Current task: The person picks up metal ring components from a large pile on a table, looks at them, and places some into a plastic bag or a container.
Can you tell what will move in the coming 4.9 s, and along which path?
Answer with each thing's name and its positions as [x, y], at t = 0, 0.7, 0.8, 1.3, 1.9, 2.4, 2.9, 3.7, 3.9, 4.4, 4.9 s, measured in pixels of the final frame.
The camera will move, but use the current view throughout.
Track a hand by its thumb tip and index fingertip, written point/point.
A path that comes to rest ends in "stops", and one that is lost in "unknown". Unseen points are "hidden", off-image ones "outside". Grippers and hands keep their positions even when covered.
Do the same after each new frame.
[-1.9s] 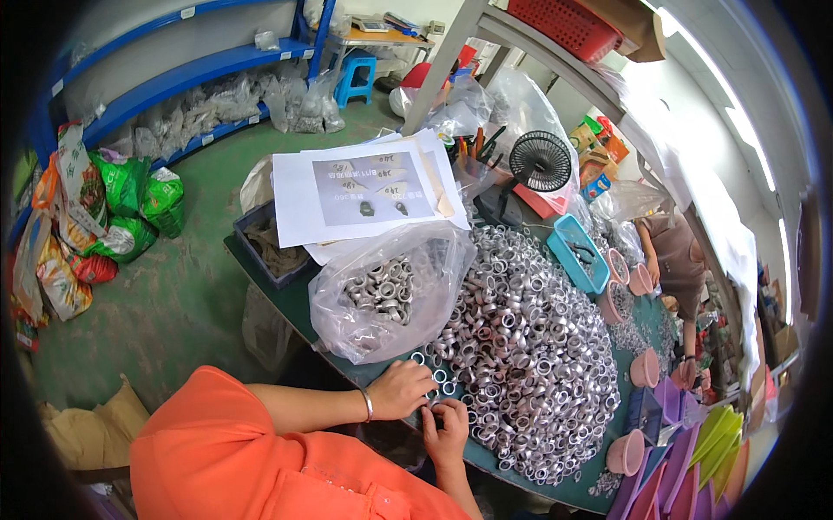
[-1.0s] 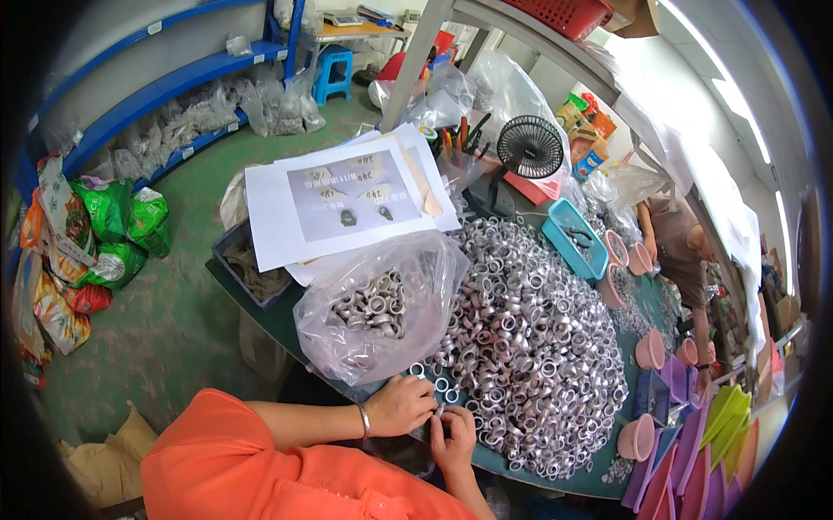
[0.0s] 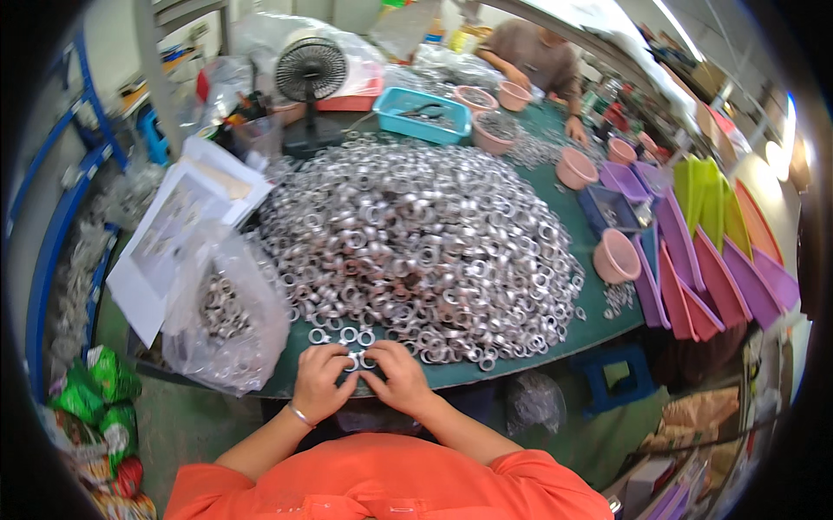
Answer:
silver metal ring: hidden [348, 364] [348, 364] [356, 368] [362, 380] hidden hidden hidden hidden hidden hidden
silver metal ring: [367, 359] [370, 363] [370, 363] [375, 369] [393, 379] hidden hidden hidden hidden hidden hidden
silver metal ring: hidden [333, 348] [333, 348] [333, 348] [333, 348] [332, 348] [344, 364] [357, 374] stops
silver metal ring: [366, 338] [366, 338] [366, 338] [366, 338] [366, 338] [364, 336] [374, 361] [376, 368] [386, 354] [389, 368] hidden
left hand: [352, 376]/[349, 365] [331, 367]/[330, 360] [336, 370]/[333, 359] [361, 379]/[358, 358] [356, 386]/[367, 376] [331, 362]/[333, 352] [344, 375]/[351, 354] [352, 380]/[364, 362] stops
right hand: [365, 372]/[367, 354] [396, 372]/[390, 359] [396, 374]/[394, 357] [378, 381]/[375, 358] [395, 385]/[381, 372] [385, 363]/[377, 346] [380, 373]/[378, 351] [384, 379]/[376, 354] [396, 359]/[387, 342] [393, 367]/[385, 356] [408, 395]/[398, 391]

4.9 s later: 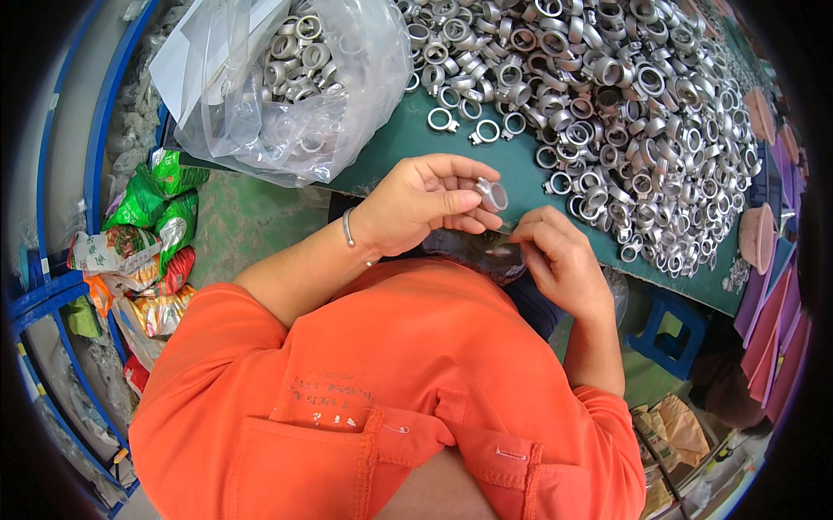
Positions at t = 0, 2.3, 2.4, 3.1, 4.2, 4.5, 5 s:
left hand: [471, 194]/[494, 175] [473, 184]/[498, 170] [472, 183]/[498, 170] [481, 183]/[482, 183] [331, 96]/[315, 67] [463, 202]/[465, 146] [465, 190]/[476, 168]
right hand: [528, 245]/[520, 236] [534, 228]/[553, 181] [535, 228]/[553, 181] [539, 220]/[547, 181] [469, 162]/[471, 118] [470, 173]/[463, 142] [541, 203]/[539, 193]

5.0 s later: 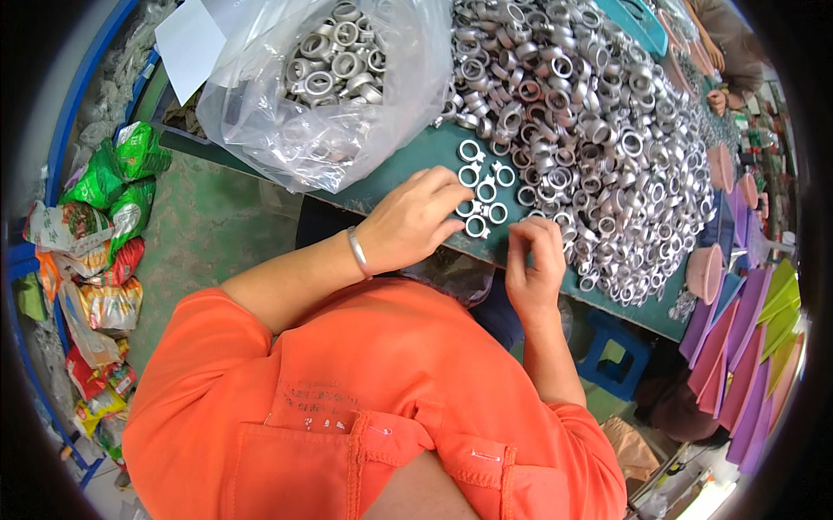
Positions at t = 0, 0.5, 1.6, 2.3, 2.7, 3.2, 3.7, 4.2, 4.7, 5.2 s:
silver metal ring: [465, 207] [462, 205] [475, 228] [489, 227] [466, 288] hidden hidden hidden hidden hidden
silver metal ring: [475, 226] [475, 226] [505, 231] [512, 238] [480, 285] hidden hidden hidden hidden hidden
silver metal ring: [469, 175] [469, 175] [469, 175] [469, 175] [469, 175] [461, 195] [488, 211] [488, 232] hidden hidden
silver metal ring: [485, 192] [485, 192] [485, 192] [485, 192] [485, 192] [488, 216] [513, 224] [510, 240] hidden hidden
silver metal ring: [470, 151] [470, 151] [470, 151] [470, 151] [470, 151] [470, 151] [470, 151] [470, 151] [470, 151] [467, 188]
silver metal ring: [504, 175] [504, 175] [504, 175] [504, 175] [504, 175] [504, 175] [504, 175] [504, 175] [504, 175] [491, 202]
left hand: [450, 216]/[465, 197] [452, 216]/[463, 185] [465, 240]/[495, 219] [471, 224]/[486, 209] [457, 286]/[467, 281] [458, 207]/[465, 180] [467, 204]/[482, 198] [469, 223]/[482, 217] [462, 214]/[477, 197] [458, 206]/[471, 175]
right hand: [515, 234]/[516, 225] [497, 234]/[508, 207] [502, 245]/[521, 218] [522, 245]/[518, 230] [491, 279]/[483, 264] [474, 228]/[490, 217] [517, 224]/[510, 208] [509, 239]/[502, 220] [507, 247]/[502, 220] [476, 221]/[501, 191]

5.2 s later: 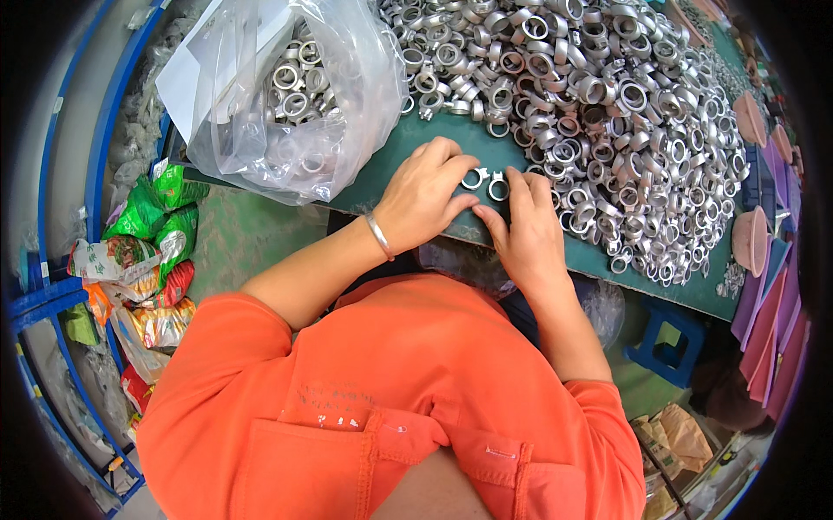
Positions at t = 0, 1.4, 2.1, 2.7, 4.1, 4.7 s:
silver metal ring: hidden [546, 197] [479, 205] [492, 228] hidden hidden
silver metal ring: hidden hidden [510, 213] [531, 237] hidden hidden
silver metal ring: hidden hidden hidden hidden [473, 196] [489, 216]
left hand: [467, 198]/[475, 164] [544, 187]/[546, 174] [472, 216]/[490, 191] [474, 239]/[499, 212] [456, 204]/[486, 182] [470, 221]/[495, 198]
right hand: [488, 211]/[509, 175] [569, 215]/[582, 210] [500, 228]/[522, 205] [531, 243]/[520, 210] [506, 244]/[522, 210] [529, 241]/[522, 208]

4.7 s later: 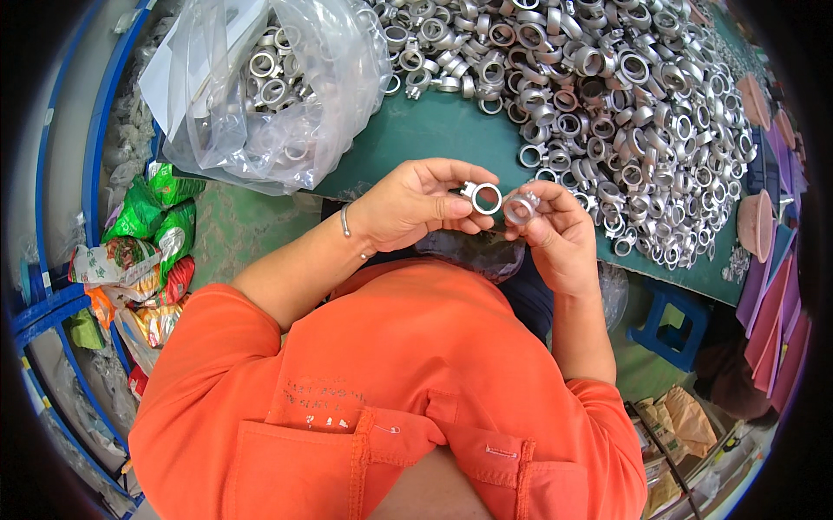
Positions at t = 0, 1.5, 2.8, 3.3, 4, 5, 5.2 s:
silver metal ring: hidden hidden [488, 169] [488, 188] [484, 183] hidden hidden
silver metal ring: hidden hidden [516, 170] [511, 187] [537, 208] hidden hidden
left hand: [463, 203]/[490, 178] [485, 198]/[496, 165] [483, 183]/[498, 155] [476, 191]/[492, 171] [460, 177]/[482, 177] [483, 110]/[495, 90] [468, 141]/[479, 132]
right hand: [527, 222]/[519, 188] [512, 212]/[521, 181] [510, 187]/[526, 146] [509, 207]/[514, 172] [526, 201]/[520, 176] [512, 203]/[516, 197] [529, 196]/[534, 186]

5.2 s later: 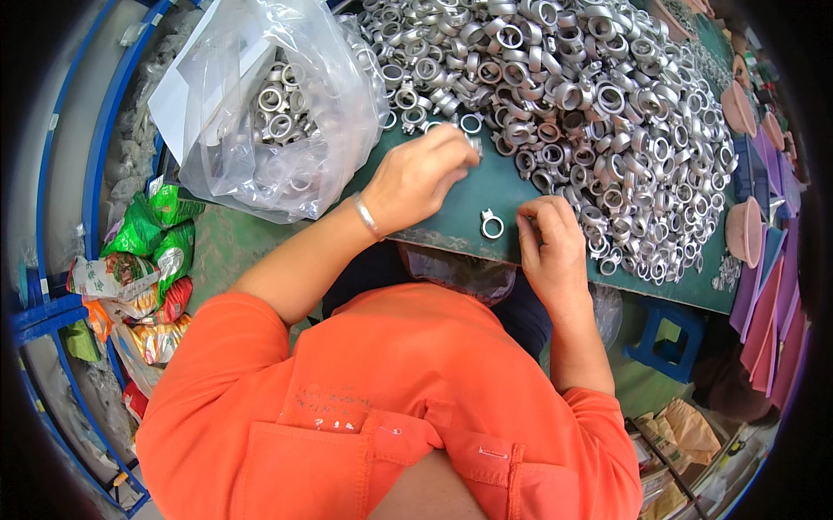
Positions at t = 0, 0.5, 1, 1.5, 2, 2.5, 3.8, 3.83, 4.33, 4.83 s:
silver metal ring: [492, 226] [497, 222] [497, 220] [496, 225] [502, 259] hidden hidden hidden hidden hidden
silver metal ring: hidden [449, 188] [457, 222] [468, 223] [460, 255] hidden hidden hidden hidden hidden
silver metal ring: hidden hidden [445, 178] [445, 178] [445, 178] [446, 175] [446, 220] [446, 222] hidden hidden
silver metal ring: hidden [470, 178] [473, 176] [473, 176] [473, 176] [474, 174] [490, 256] [489, 259] hidden hidden
silver metal ring: hidden [478, 164] [478, 164] [478, 164] [478, 164] [478, 164] [478, 164] [478, 164] [485, 186] [491, 206]
silver metal ring: hidden [436, 131] [436, 131] [436, 131] [436, 131] [436, 131] [436, 131] [436, 131] [436, 131] [456, 191]
left hand: [460, 173]/[470, 164] [458, 200]/[465, 172] [456, 235]/[462, 209] [459, 235]/[472, 210] [451, 258]/[469, 244] [449, 186]/[443, 161] [447, 214]/[455, 210] [447, 216]/[456, 212] [443, 172]/[452, 152] [462, 207]/[460, 178]
right hand: [517, 222]/[521, 213] [489, 238]/[507, 206] [487, 236]/[502, 208] [488, 242]/[496, 211] [499, 260]/[484, 243] [473, 197]/[478, 184] [488, 250]/[480, 238] [486, 254]/[479, 241] [492, 203]/[477, 175] [489, 222]/[498, 193]

